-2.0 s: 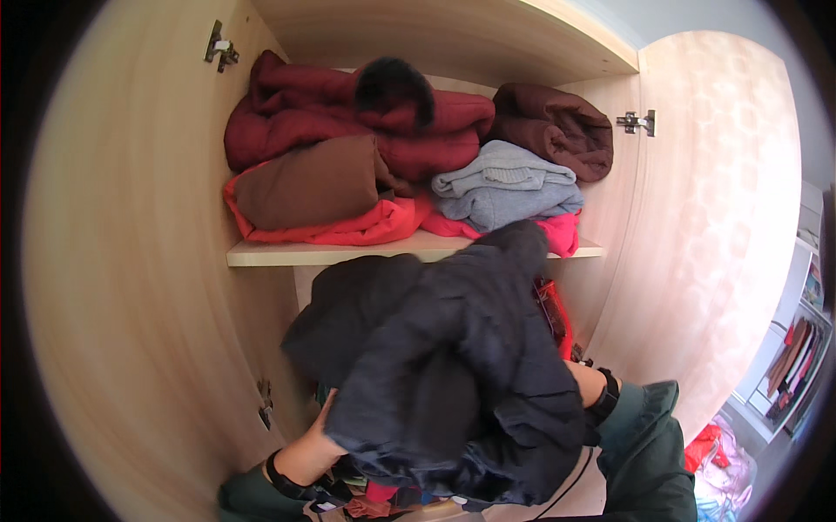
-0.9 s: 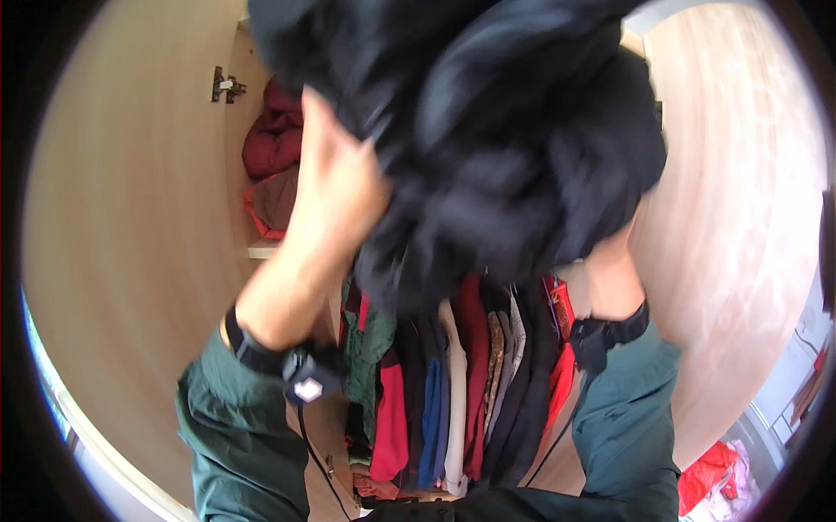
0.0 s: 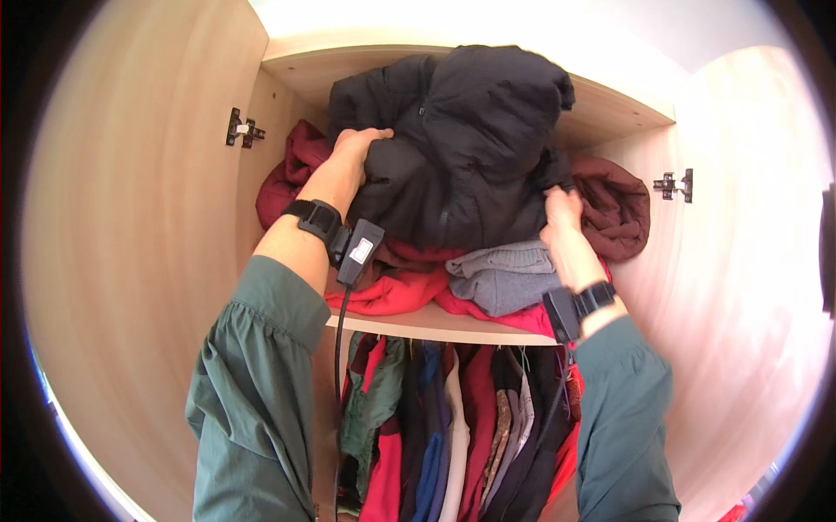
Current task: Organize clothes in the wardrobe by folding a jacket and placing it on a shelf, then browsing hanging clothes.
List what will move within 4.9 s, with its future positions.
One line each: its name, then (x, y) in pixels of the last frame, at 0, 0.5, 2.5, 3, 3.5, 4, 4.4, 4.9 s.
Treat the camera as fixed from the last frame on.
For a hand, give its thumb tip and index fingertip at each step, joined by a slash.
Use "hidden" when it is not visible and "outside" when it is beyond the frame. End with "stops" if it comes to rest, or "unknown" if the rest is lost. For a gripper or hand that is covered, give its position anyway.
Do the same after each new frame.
black puffer jacket: (455, 150) (449, 171) hidden hidden hidden hidden hidden hidden
right hand: (547, 182)/(549, 172) (487, 145)/(501, 130) (541, 287)/(551, 255) (494, 507)/(498, 487) outside unknown

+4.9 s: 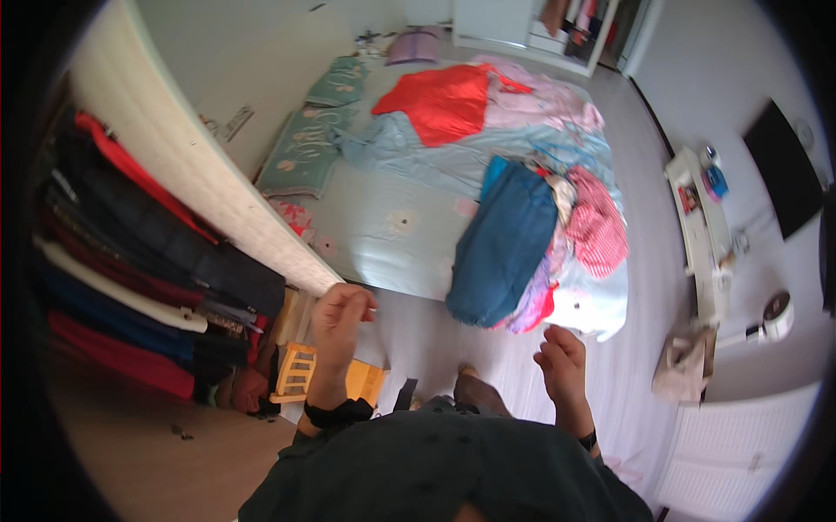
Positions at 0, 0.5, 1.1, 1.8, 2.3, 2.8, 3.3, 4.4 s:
left hand: (357, 294)/(363, 296) (280, 379)/(288, 377) outside (248, 519)/(249, 511) (243, 500)/(244, 490) (267, 516)/(266, 508) (230, 439)/(237, 434) unknown
right hand: (542, 343)/(543, 328) (464, 277)/(455, 264) (331, 354)/(318, 353) (319, 338)/(308, 335) (316, 282)/(308, 283) (287, 272)/(276, 270) (308, 242)/(302, 242) (70, 287)/(66, 277)

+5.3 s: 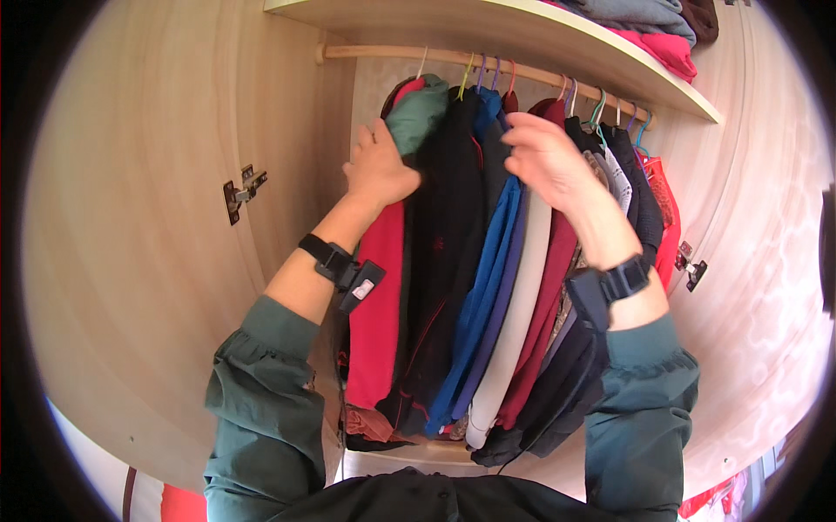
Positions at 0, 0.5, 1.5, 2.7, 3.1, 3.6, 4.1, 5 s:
green hooded jacket with red layer: (389, 248) (372, 245) (351, 215) (344, 339) (375, 221) (376, 252) (413, 231) (371, 210)
black jacket with red trim: (444, 254) (434, 243) (436, 232) (343, 173) stops
blue and charcoal jacket: (489, 261) (489, 261) (489, 261) (485, 212) (492, 209) (480, 230) (480, 238) (403, 227)
indigo garment: (507, 274) (507, 274) (507, 274) (507, 274) (507, 274) (507, 274) (507, 274) (421, 250)
cream coat: (525, 287) (525, 287) (525, 287) (525, 287) (525, 287) (525, 287) (525, 287) (440, 255)
left hand: (405, 169)/(379, 119) (370, 146)/(358, 117) (332, 120)/(329, 105) (249, 244)/(263, 195) (331, 71)/(334, 58) (377, 119)/(373, 108) (425, 207)/(413, 167) (420, 156)/(404, 153)
right hand: (510, 135)/(503, 119) (449, 141)/(454, 138) (437, 140)/(436, 140) (453, 170)/(448, 170) (464, 205)/(464, 197) (454, 241)/(459, 226) (411, 317)/(409, 303) (429, 164)/(430, 170)

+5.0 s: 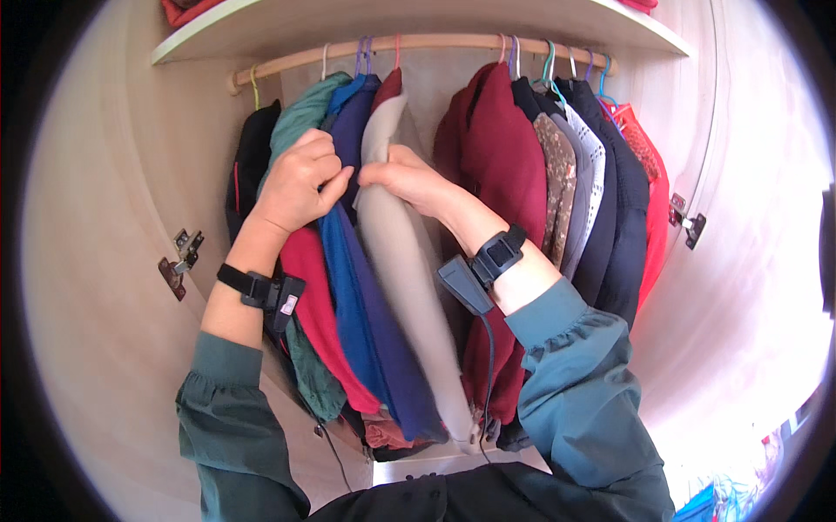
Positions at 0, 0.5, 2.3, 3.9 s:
blue and charcoal jacket: (340, 261) (326, 241) stops
indigo garment: (367, 281) (346, 212) stops
cream coat: (402, 268) (402, 272) (410, 293) (410, 293)
maroon jacket: (499, 209) (491, 245) (451, 266) (451, 266)
gray-purple top with black collar: (577, 196) (577, 196) (531, 235) (531, 253)
left hand: (348, 169)/(329, 172) (449, 270)/(450, 227) (425, 329)/(415, 319) (293, 280)/(280, 256)
right hand: (364, 174)/(369, 179) (499, 139)/(501, 126) (513, 102)/(507, 108) (513, 107)/(507, 107)

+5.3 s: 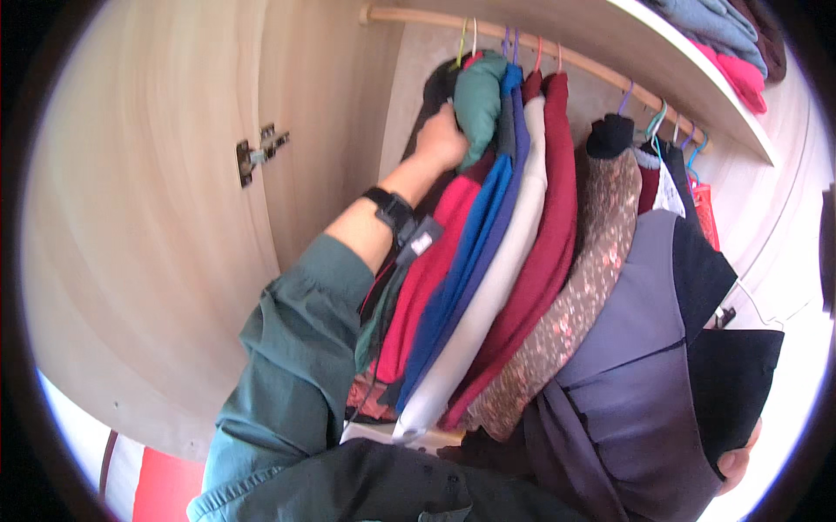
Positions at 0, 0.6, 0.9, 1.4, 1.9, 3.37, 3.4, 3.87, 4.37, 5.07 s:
green hooded jacket with red layer: (438, 228) (407, 288) (429, 272) (419, 213) (419, 213) (419, 213) (419, 213) (366, 174) (368, 125) (368, 125)
black jacket with red trim: (421, 163) (400, 187) (376, 252) (376, 252) (376, 252) (362, 175) (370, 172) (320, 209) (320, 209) hidden
indigo garment: (496, 222) (496, 222) (496, 222) (496, 222) (496, 222) (496, 222) (496, 222) (435, 185) (446, 120) (446, 120)
cream coat: (503, 261) (503, 261) (503, 261) (503, 261) (503, 261) (503, 261) (503, 261) (454, 221) (434, 300) (434, 300)
maroon jacket: (539, 254) (539, 254) (539, 254) (539, 254) (539, 254) (539, 227) (544, 230) (498, 227) (495, 261) (441, 209)
gray-purple top with black collar: (653, 372) (626, 496) outside (354, 487) (285, 262) (305, 256) (305, 256) (305, 256) (305, 256) hidden
brown floral top: (581, 274) (581, 274) (581, 274) (581, 274) (581, 274) (581, 274) (581, 274) (581, 274) (575, 310) (562, 280)
left hand: (458, 127)/(450, 108) (443, 215)/(411, 184) (396, 350)/(384, 327) (273, 398)/(285, 375) (305, 362)/(318, 354) (380, 76)/(383, 54) (403, 73)/(406, 50) (382, 84)/(389, 74) (555, 192)/(566, 163) (444, 280)/(441, 275)

